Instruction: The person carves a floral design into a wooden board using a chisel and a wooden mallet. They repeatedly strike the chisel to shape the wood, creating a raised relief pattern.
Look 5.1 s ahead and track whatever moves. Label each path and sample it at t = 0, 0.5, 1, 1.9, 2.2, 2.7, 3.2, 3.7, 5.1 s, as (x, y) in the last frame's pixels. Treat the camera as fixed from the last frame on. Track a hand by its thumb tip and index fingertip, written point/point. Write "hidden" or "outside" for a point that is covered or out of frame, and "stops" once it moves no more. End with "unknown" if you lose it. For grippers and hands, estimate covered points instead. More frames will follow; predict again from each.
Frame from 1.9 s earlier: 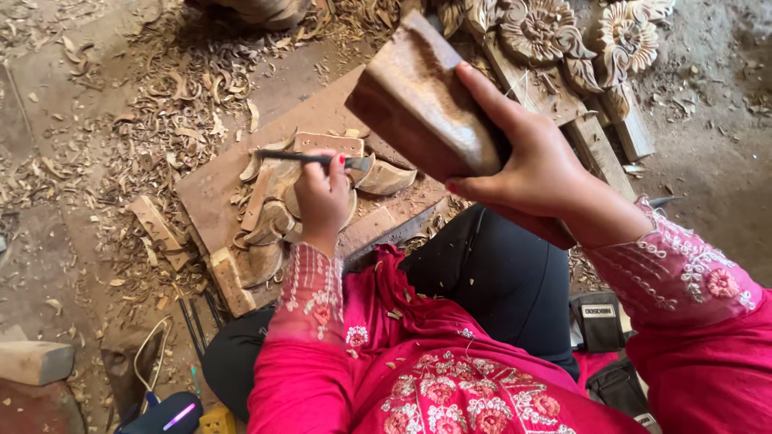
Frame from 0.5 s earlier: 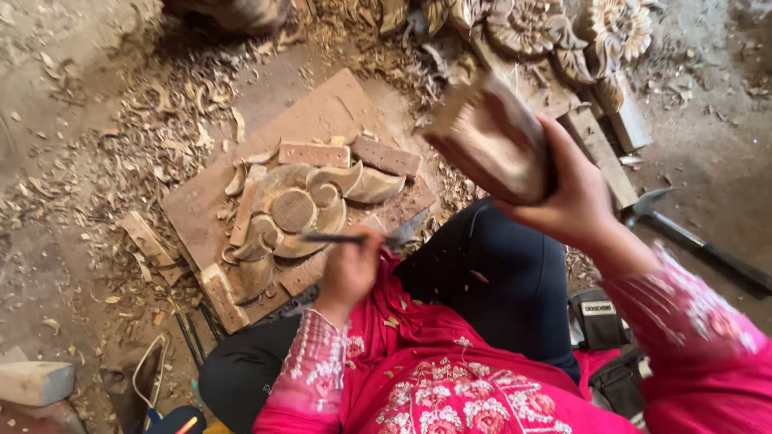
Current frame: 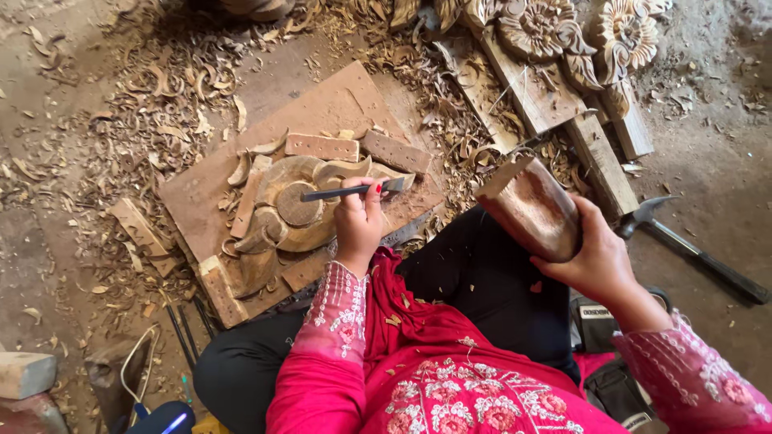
wooden mallet: (539, 217) (384, 139) (352, 159) (395, 173) (396, 177) (470, 150) (491, 194) (455, 201) (460, 195)
wide-bladed steel chisel: (356, 189) hidden hidden hidden hidden (293, 274) (235, 282) (184, 315) hidden
left hand: (377, 184)/(369, 181) (386, 188)/(380, 182) (385, 192)/(379, 178) (396, 194)/(389, 189) (402, 195)/(394, 187) (316, 261)/(323, 255) (219, 274)/(249, 280) (179, 309)/(195, 295) (204, 334)/(199, 332)
right hand: (533, 258)/(570, 192) (412, 177)/(414, 107) (392, 183)/(332, 159) (436, 201)/(432, 125) (425, 186)/(380, 197) (497, 182)/(505, 112) (488, 244)/(514, 167) (457, 252)/(468, 177) (456, 242)/(464, 172)

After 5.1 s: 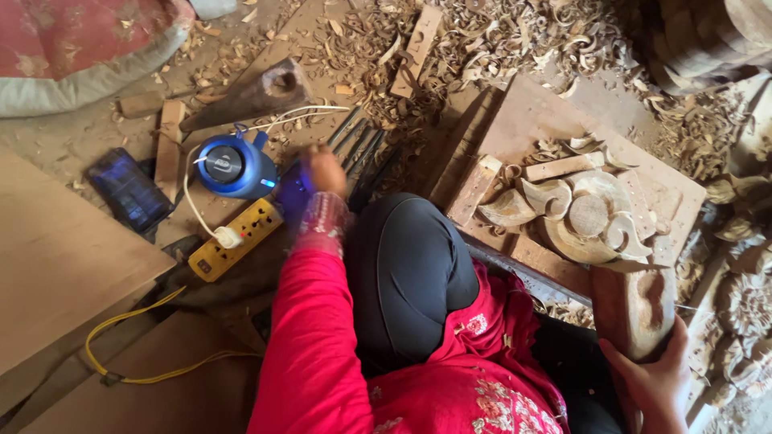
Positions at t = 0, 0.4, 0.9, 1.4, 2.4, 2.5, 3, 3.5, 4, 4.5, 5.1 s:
wooden mallet: (635, 319) (621, 299) (596, 254) (596, 254) (661, 324) (655, 332) (642, 329) outside (769, 254) outside (684, 266)
narrow steel chisel: hidden hidden (319, 146) (458, 194) (528, 184) (541, 183) (573, 182) (586, 205) (581, 209) (576, 214) (562, 227)
left hand: (329, 147)/(324, 139) (330, 166)/(323, 166) (334, 142)/(338, 152) (467, 178)/(468, 187) (542, 202)/(538, 193) (558, 197)/(554, 191) (579, 200)/(578, 193) (582, 219)/(576, 210) (581, 222)/(574, 219) (558, 225)/(558, 217) (539, 228)/(549, 220)
right hand: (605, 344)/(675, 319) (609, 337)/(663, 293) (665, 254)/(687, 263) (658, 275)/(658, 296) (647, 356)/(721, 339) (643, 367)/(714, 345) (626, 369)/(699, 338) outside outside outside (679, 319)/(760, 275)

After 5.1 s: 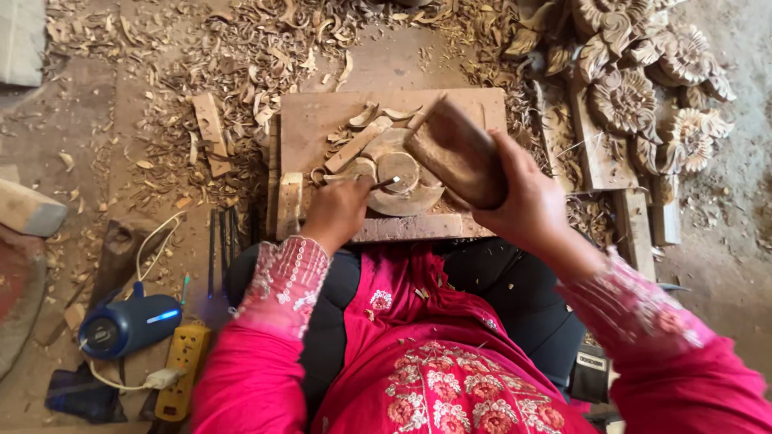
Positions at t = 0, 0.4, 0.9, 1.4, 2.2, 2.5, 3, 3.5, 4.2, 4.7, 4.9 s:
wooden mallet: (464, 157) (462, 178) (463, 175) (385, 140) (352, 163) (448, 159) (498, 197) (496, 200) (340, 195) (349, 161) (444, 160)
narrow steel chisel: (379, 186) (298, 206) (294, 228) (329, 224) (338, 229) (340, 231) (290, 201) (309, 203) (331, 192) (346, 185) (352, 182)
left hand: (362, 199)/(365, 187) (321, 199)/(319, 198) (313, 212)/(312, 209) (342, 203)/(339, 202) (371, 211)/(371, 206) (363, 226)/(360, 222) (316, 194)/(309, 186) (332, 188)/(325, 189) (346, 171)/(341, 172) (351, 175)/(341, 171) (357, 183)/(348, 180)
right hand: (476, 203)/(488, 135) (470, 217)/(477, 152) (468, 216)/(479, 151) (398, 191)/(397, 98) (345, 185)/(283, 216) (466, 196)/(459, 132) (494, 240)/(518, 173) (494, 240)/(517, 174) (377, 249)/(327, 157) (380, 240)/(342, 120) (446, 218)/(459, 126)

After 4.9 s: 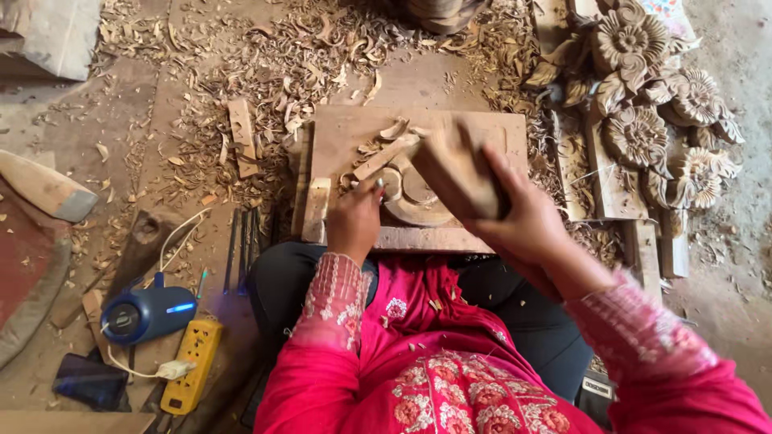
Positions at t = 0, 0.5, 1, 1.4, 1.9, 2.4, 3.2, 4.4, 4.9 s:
wooden mallet: (464, 175) (476, 209) (477, 207) (461, 191) (194, 141) (326, 143) (495, 207) (490, 184) (498, 215)
narrow steel chisel: (375, 188) (300, 209) (308, 207) (309, 209) (318, 204) (347, 196) (328, 196) (256, 183) (351, 148)
left hand: (380, 189)/(371, 186) (323, 199)/(316, 197) (329, 198)/(323, 198) (333, 199)/(326, 198) (344, 198)/(336, 194) (356, 191)/(351, 194) (354, 191)/(347, 188) (299, 185)/(290, 188) (366, 168)/(357, 164)
right hand: (467, 226)/(487, 142) (474, 253)/(500, 190) (474, 251)/(502, 187) (458, 236)/(491, 163) (267, 174)/(197, 84) (340, 159)/(288, 141) (500, 247)/(526, 191) (489, 233)/(519, 164) (502, 262)/(529, 195)

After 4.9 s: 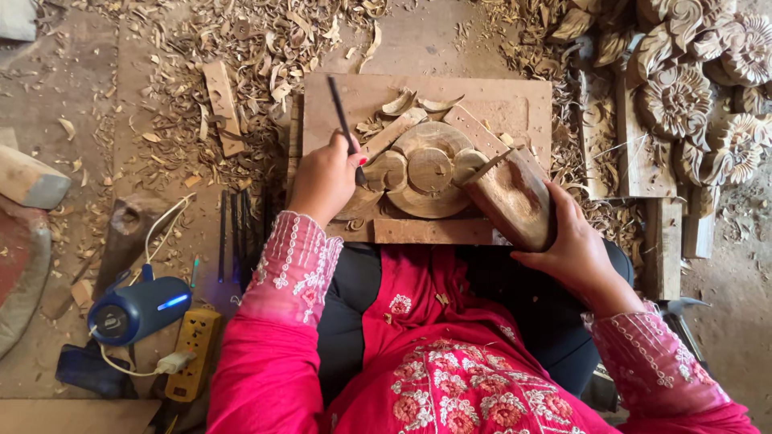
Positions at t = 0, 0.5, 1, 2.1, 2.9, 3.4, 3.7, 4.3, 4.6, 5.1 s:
wooden mallet: (516, 203) (543, 128) (531, 41) (487, 176) (427, 101) (450, 115) (484, 195) (485, 190) (338, 117) (268, 141)
narrow steel chisel: (346, 130) (362, 137) (368, 141) (314, 189) (360, 167) (350, 138) (299, 158) (298, 208) (301, 209) (321, 201)
left hand: (364, 153)/(354, 148) (371, 161)/(357, 153) (370, 166)/(360, 159) (346, 187)/(342, 186) (367, 173)/(364, 173) (366, 163)/(359, 161) (317, 162)/(323, 164) (324, 193)/(318, 195) (330, 192)/(328, 195) (339, 189)/(335, 190)
right hand: (518, 256)/(554, 180) (516, 196)/(580, 114) (477, 117)/(476, 43) (493, 226)/(523, 158) (462, 140)/(424, 71) (461, 176)/(486, 85) (486, 243)/(521, 173) (484, 238)/(519, 167) (381, 184)/(386, 85) (261, 188)/(191, 184)

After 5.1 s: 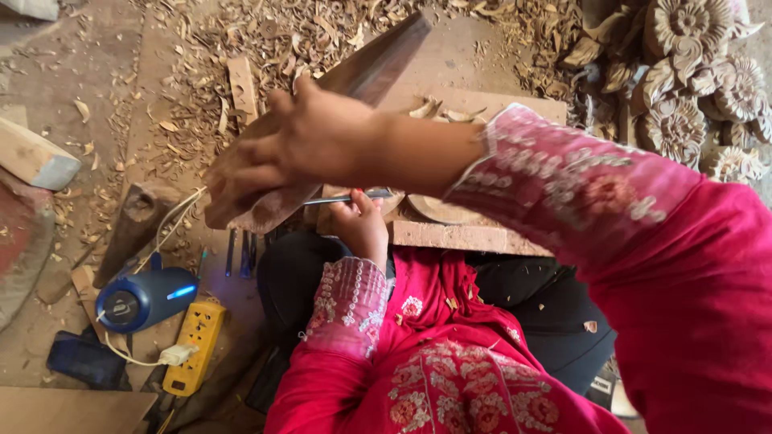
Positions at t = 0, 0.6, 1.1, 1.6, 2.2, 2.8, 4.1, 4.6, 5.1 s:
wooden mallet: (308, 133) (312, 154) (511, 182) (517, 240) (533, 229) (532, 226) (416, 279) (473, 289) (576, 254)
narrow steel chisel: (338, 199) (338, 199) (338, 200) (322, 195) (301, 188) (341, 197) (377, 205) (289, 210) (323, 175)
left hand: (357, 189)/(352, 190) (392, 197)/(387, 191) (384, 202)/(383, 197) (389, 167)/(384, 164) (335, 184)/(326, 179) (367, 190)/(358, 187) (388, 198)/(385, 194) (315, 183)/(309, 176) (359, 171)/(350, 170)
right hand: (295, 177)/(231, 167) (306, 207)/(240, 215) (521, 231)/(545, 159) (511, 296)/(542, 227) (526, 277)/(565, 219) (526, 274)/(565, 212) (453, 334)/(420, 290) (492, 338)/(486, 279) (557, 295)/(604, 238)

